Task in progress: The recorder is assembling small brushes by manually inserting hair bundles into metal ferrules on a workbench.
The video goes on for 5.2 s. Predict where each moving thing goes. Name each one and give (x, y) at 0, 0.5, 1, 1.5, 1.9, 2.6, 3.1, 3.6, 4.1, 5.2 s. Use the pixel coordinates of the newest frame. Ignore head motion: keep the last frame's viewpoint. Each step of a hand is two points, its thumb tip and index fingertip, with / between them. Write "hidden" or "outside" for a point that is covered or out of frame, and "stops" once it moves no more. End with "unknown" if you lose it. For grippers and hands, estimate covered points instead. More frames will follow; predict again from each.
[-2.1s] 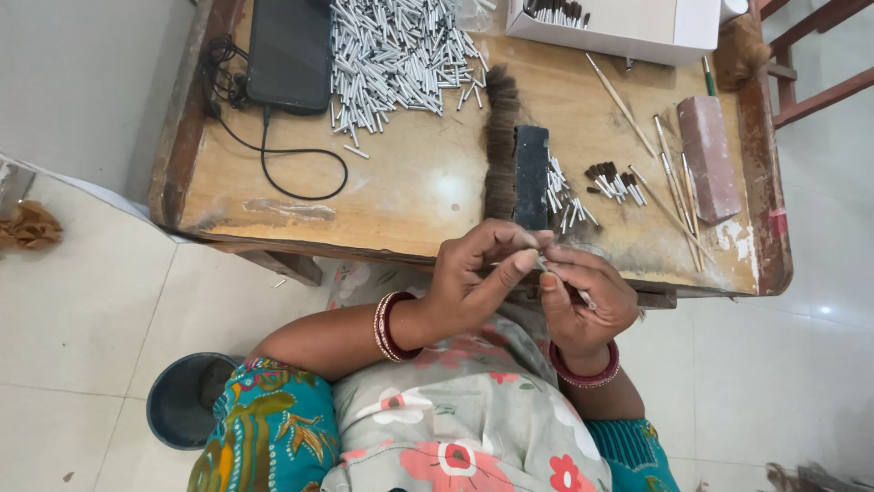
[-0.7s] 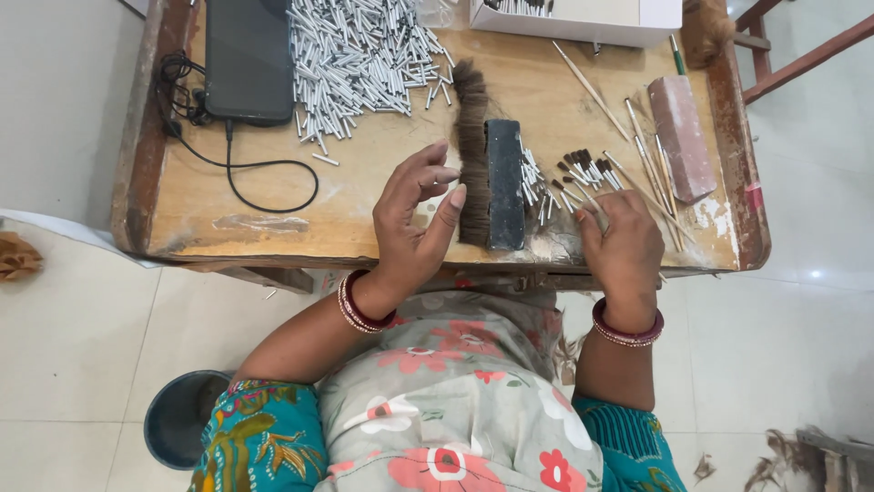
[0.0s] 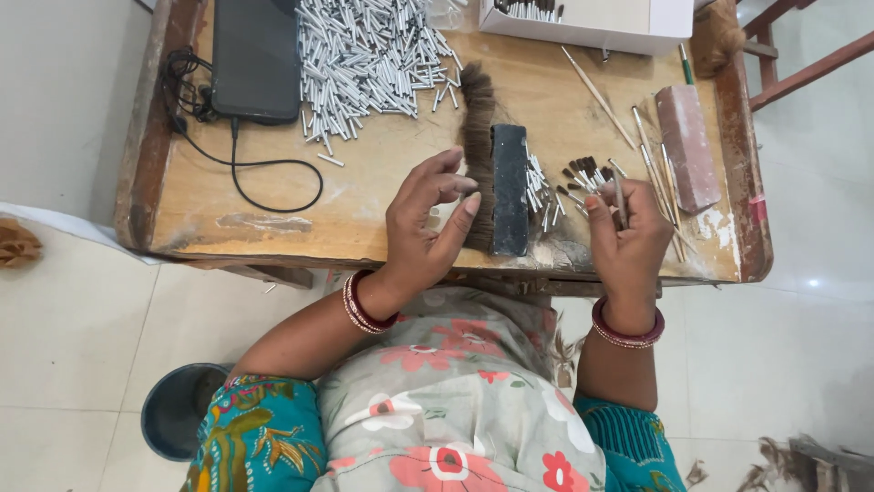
thin wooden poking stick: (620, 200) (582, 270) (566, 284) (540, 301) (547, 279) (544, 274) (548, 265) (556, 285) (532, 248) (522, 253)
metal ferrule with hair tuft: hidden (534, 244) (518, 231) (505, 231) (496, 221) (483, 220) (474, 223) (503, 240) (474, 216) (485, 232)
left hand: (471, 198)/(468, 181) (525, 239)/(530, 236) (518, 238)/(527, 240) (506, 237)/(514, 240) (495, 225)/(503, 222) (477, 224)/(482, 214) (472, 229)/(475, 218) (493, 240)/(509, 233) (474, 225)/(479, 217) (487, 237)/(486, 232)
right hand: (595, 190)/(607, 197) (535, 251)/(553, 244) (528, 246)/(536, 247) (525, 249)/(528, 246) (513, 246)/(528, 236) (505, 249)/(521, 234) (522, 239)/(532, 236) (511, 258)/(528, 242) (514, 266)/(542, 206) (505, 260)/(523, 238)

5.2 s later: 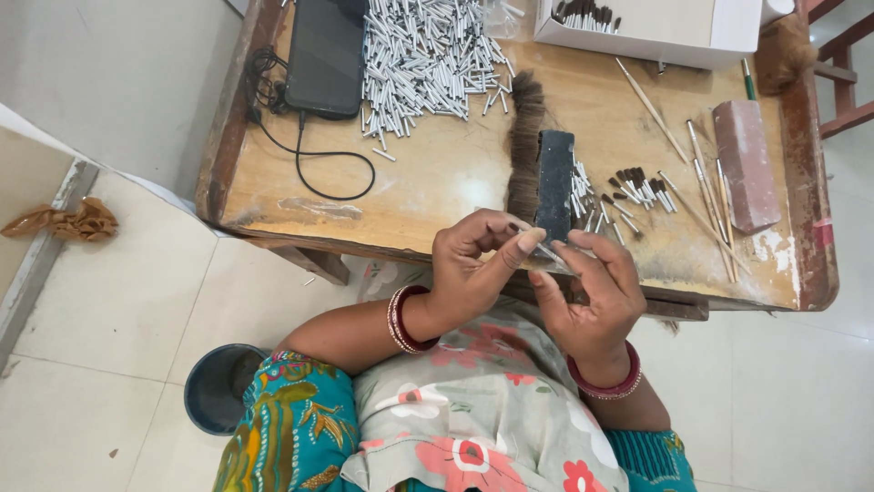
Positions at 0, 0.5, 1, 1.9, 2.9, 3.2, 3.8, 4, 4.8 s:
thin wooden poking stick: (557, 258) (589, 299) (593, 309) (663, 213) (587, 260) (589, 260) (581, 277) (586, 264) (573, 282)
metal ferrule with hair tuft: (524, 234) (546, 266) (547, 276) hidden hidden hidden hidden hidden hidden
metal ferrule with hair tuft: hidden hidden hidden hidden (523, 221) (529, 227) (518, 228) (529, 242) (527, 242)
left hand: (526, 238)/(525, 234) (536, 270)/(542, 256) (525, 256)/(536, 257) (502, 194)/(502, 172) (525, 230)/(531, 224) (528, 238)/(533, 231) (514, 229)/(516, 223) (525, 244)/(532, 237) (515, 242)/(521, 235)
right hand: (539, 263)/(560, 244) (547, 275)/(559, 269) (551, 292)/(566, 285) (649, 218)/(654, 211) (565, 260)/(581, 236) (555, 251)/(566, 237) (561, 269)/(568, 252) (557, 257)/(570, 230) (544, 256)/(555, 251)

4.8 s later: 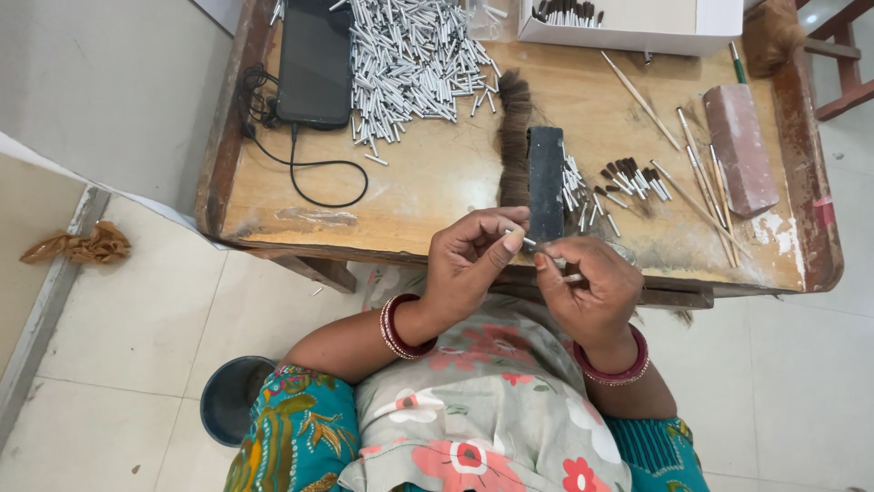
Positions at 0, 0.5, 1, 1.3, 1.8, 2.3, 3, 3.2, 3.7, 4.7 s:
thin wooden poking stick: (572, 277) (573, 281) (579, 292) (586, 295) (572, 306) (578, 310) (525, 253) (527, 245) (523, 246) (594, 312)
metal ferrule with hair tuft: (523, 239) (509, 228) (526, 247) (527, 249) (523, 247) (518, 253) (492, 217) (497, 221) (502, 224) (535, 269)
left hand: (511, 239)/(518, 232) (500, 230)/(505, 222) (519, 249)/(529, 241) (519, 250)/(531, 241) (523, 252)/(532, 246) (513, 255)/(520, 251) (488, 221)/(491, 217) (490, 223)/(493, 217) (506, 230)/(505, 233) (519, 255)/(527, 256)
right hand: (541, 252)/(552, 247) (555, 282)/(551, 265) (537, 253)/(550, 252) (537, 254)/(552, 253) (534, 253)/(545, 252) (532, 259)/(544, 260) (538, 262)/(544, 244) (540, 253)/(548, 252) (533, 251)/(538, 251) (548, 281)/(559, 274)

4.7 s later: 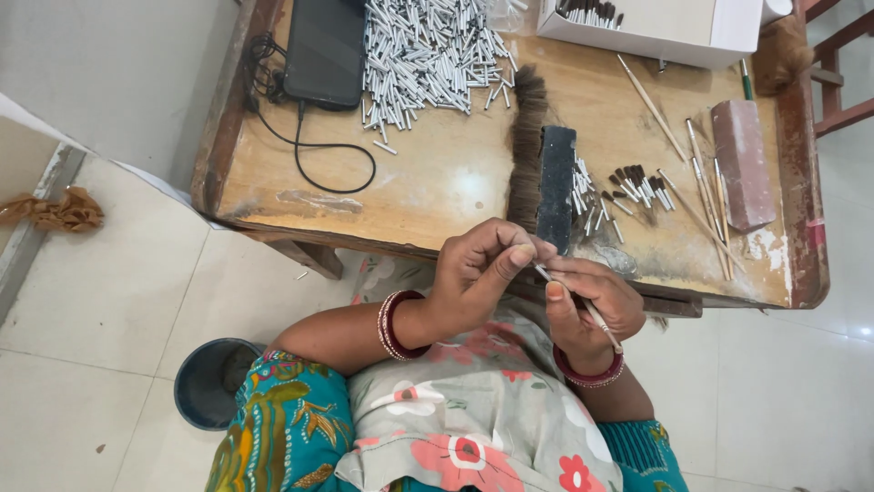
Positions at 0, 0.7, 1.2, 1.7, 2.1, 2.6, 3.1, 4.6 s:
thin wooden poking stick: (594, 314) (666, 210) (635, 202) (636, 227) (608, 272) (553, 242) (553, 245) (604, 178)
metal ferrule with hair tuft: hidden hidden hidden hidden (574, 250) (525, 214) (527, 221) hidden
small bunch of brown-bristled brush tips: (640, 187) (640, 187) (649, 181) (664, 176) stops
left hand: (525, 253)/(532, 255) (527, 207)/(520, 169) (504, 190)/(505, 178) (504, 193)/(503, 182) (554, 267)/(566, 249) (515, 212)/(520, 206) (529, 231)/(530, 229) (565, 435)/(583, 428)
right hand: (551, 281)/(561, 274) (659, 205)/(666, 204) (622, 210)/(638, 215) (629, 234)/(639, 236) (578, 264)/(582, 252) (567, 251)/(576, 245) (560, 250)/(571, 246) (593, 184)/(602, 181)

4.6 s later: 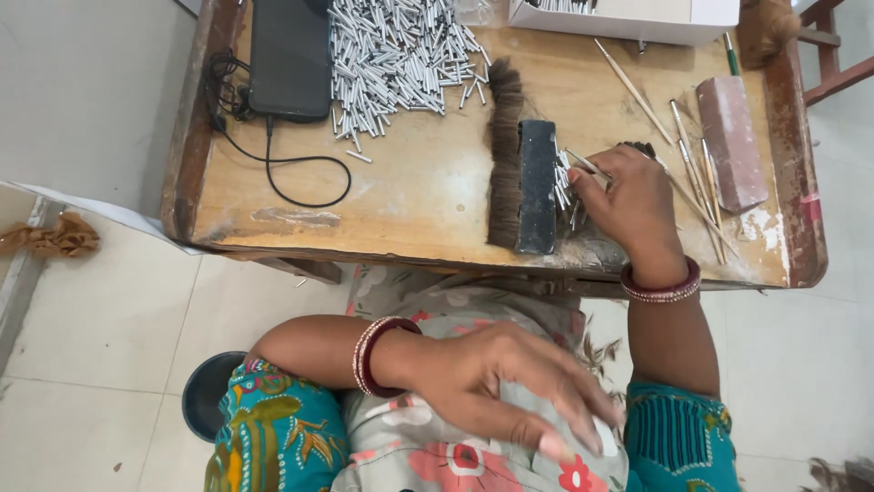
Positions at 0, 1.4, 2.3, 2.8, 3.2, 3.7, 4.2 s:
thin wooden poking stick: (586, 164) (582, 223) (591, 279) (595, 290) (600, 309) (593, 171) (591, 244)
metal ferrule with hair tuft: hidden (543, 181) (551, 241) (554, 260) (556, 251) (585, 205) (613, 162)
left hand: (551, 431)/(570, 423) (541, 185)/(543, 187) (550, 257)/(551, 254) (534, 242)/(544, 242) (557, 264)/(554, 268) (497, 186)/(494, 168) (563, 213)/(570, 199)
right hand: (575, 171)/(585, 167) (589, 228)/(597, 217) (559, 260)/(568, 249) (562, 274)/(571, 264) (557, 274)/(566, 261) (588, 184)/(596, 180) (565, 214)/(594, 201)

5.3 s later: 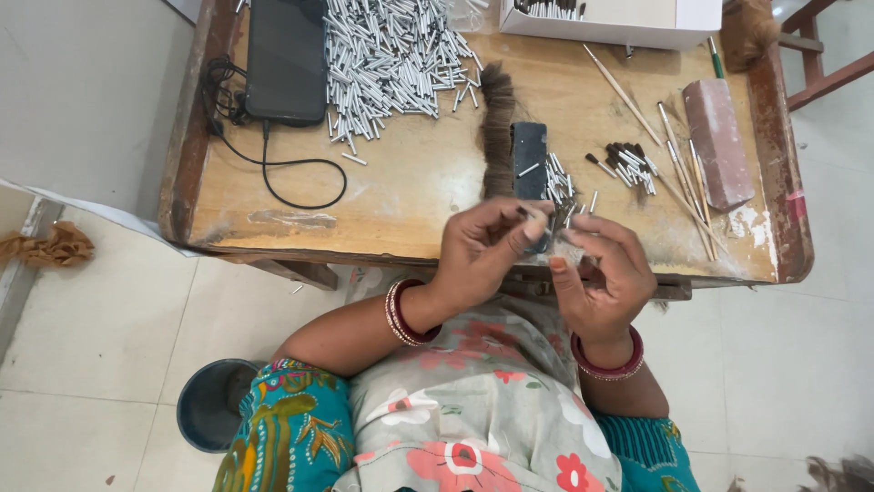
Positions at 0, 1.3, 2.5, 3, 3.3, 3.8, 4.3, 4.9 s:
thin wooden poking stick: (574, 249) (588, 168) (561, 265) (527, 230) (526, 233) (570, 276) (582, 302) (587, 252)
metal ferrule with hair tuft: hidden hidden (537, 233) (501, 206) (504, 212) (530, 249) (530, 266) (561, 231)
left hand: (524, 216)/(530, 212) (484, 187)/(479, 162) (525, 235)/(537, 236) (498, 211)/(504, 204) (504, 217)/(509, 216) (526, 262)/(529, 250) (510, 249)/(520, 250) (523, 245)/(525, 211)
right hand: (549, 249)/(572, 232) (576, 170)/(580, 165) (539, 240)/(553, 245) (537, 237)/(548, 231) (532, 237)/(539, 236) (532, 261)/(542, 250) (539, 277)/(548, 269) (565, 232)/(570, 224)

